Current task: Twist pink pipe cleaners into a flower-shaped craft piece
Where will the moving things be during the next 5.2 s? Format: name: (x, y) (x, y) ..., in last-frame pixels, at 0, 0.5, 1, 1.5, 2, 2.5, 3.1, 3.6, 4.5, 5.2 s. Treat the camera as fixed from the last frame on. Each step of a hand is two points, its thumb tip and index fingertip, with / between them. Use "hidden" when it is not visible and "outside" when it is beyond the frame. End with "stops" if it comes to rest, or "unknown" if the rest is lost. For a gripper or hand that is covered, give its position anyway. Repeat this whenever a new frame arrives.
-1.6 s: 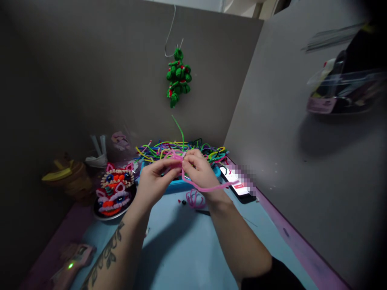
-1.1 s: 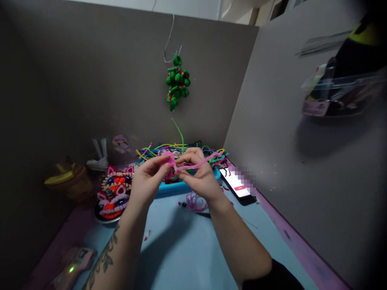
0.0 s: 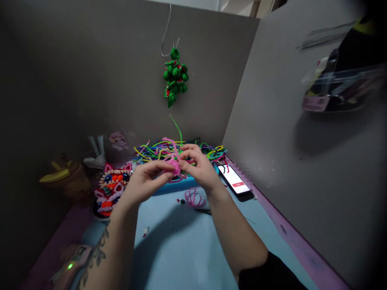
pink pipe cleaner flower: (174, 164) (175, 157) (171, 157) (170, 159) (171, 158) (169, 161) (172, 158) (173, 160) (170, 162) (167, 166)
left hand: (173, 174)/(174, 171) (158, 158)/(157, 152) (176, 165)/(165, 150) (174, 167)/(163, 151) (151, 152)/(157, 156) (153, 157)/(154, 160) (165, 157)/(160, 147) (173, 163)/(172, 155) (170, 164)/(164, 158) (165, 168)/(161, 161)
right hand: (176, 162)/(179, 163) (182, 152)/(181, 159) (177, 154)/(176, 160) (178, 155)/(175, 162) (178, 153)/(178, 159) (174, 157)/(176, 162) (178, 155)/(178, 159) (177, 154)/(177, 160) (191, 148)/(192, 148) (188, 157)/(187, 162)

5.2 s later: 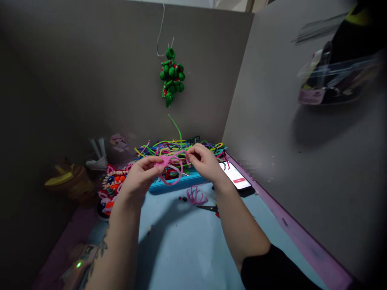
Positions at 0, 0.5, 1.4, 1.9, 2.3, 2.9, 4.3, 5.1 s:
pink pipe cleaner flower: (167, 165) (166, 163) (167, 157) (162, 153) (170, 158) stops
left hand: (166, 167)/(161, 160) (164, 165)/(160, 159) (165, 160)/(159, 155) (163, 157)/(157, 154) (172, 163)/(168, 158) (173, 162)/(170, 152) (172, 160)/(167, 148) (169, 159)/(166, 148)
right hand: (188, 155)/(187, 160) (176, 160)/(176, 164) (174, 159)/(178, 154) (173, 197)/(176, 195) (175, 158)/(174, 157) (178, 156)/(175, 160) (176, 158)/(177, 160) (173, 159)/(177, 163)

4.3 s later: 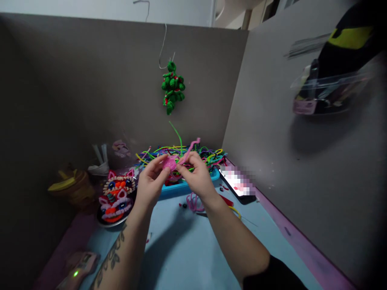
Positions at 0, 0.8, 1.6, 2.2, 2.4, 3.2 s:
left hand: (172, 167)/(168, 155) (170, 166)/(167, 155) (173, 169)/(166, 157) (168, 167)/(161, 155) (169, 168)/(164, 159) (165, 166)/(162, 162)

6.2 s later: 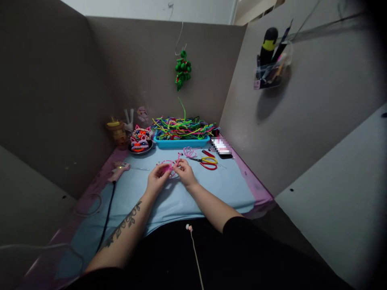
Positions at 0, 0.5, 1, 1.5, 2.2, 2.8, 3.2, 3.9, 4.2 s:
right hand: (173, 167)/(174, 169) (171, 167)/(174, 170) (182, 162)/(180, 158) (178, 164)/(174, 165) (171, 175)/(169, 165) (172, 170)/(172, 170) (168, 178)/(166, 178) (172, 169)/(172, 170) (173, 168)/(172, 169)

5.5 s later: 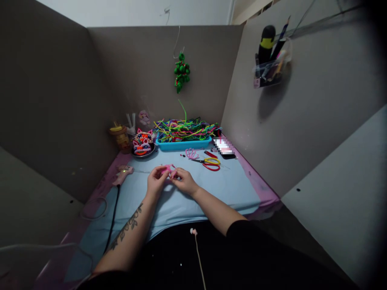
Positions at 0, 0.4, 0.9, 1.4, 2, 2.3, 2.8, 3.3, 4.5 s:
left hand: (170, 171)/(166, 168) (177, 176)/(172, 169) (176, 176)/(170, 168) (174, 173)/(167, 166) (170, 170)/(161, 166) (172, 173)/(164, 167) (174, 174)/(166, 167) (172, 171)/(163, 166) (171, 171)/(163, 167)
right hand: (170, 180)/(172, 181) (176, 166)/(178, 168) (176, 166)/(177, 169) (172, 173)/(174, 171) (173, 172)/(174, 172) (173, 173)/(174, 170) (173, 170)/(174, 172) stops

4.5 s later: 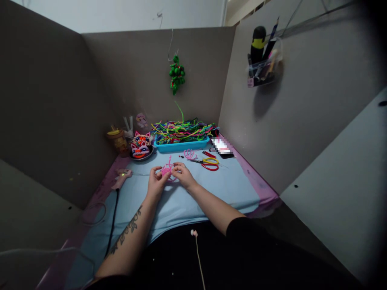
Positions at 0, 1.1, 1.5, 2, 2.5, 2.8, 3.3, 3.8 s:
left hand: (169, 172)/(161, 169) (164, 171)/(159, 168) (173, 175)/(169, 169) stops
right hand: (169, 171)/(171, 173) (177, 164)/(176, 169) (173, 167)/(173, 171) (172, 169)/(172, 171) (173, 169)/(174, 169) (173, 169)/(174, 166) (172, 170)/(171, 175) (174, 174)/(171, 176)

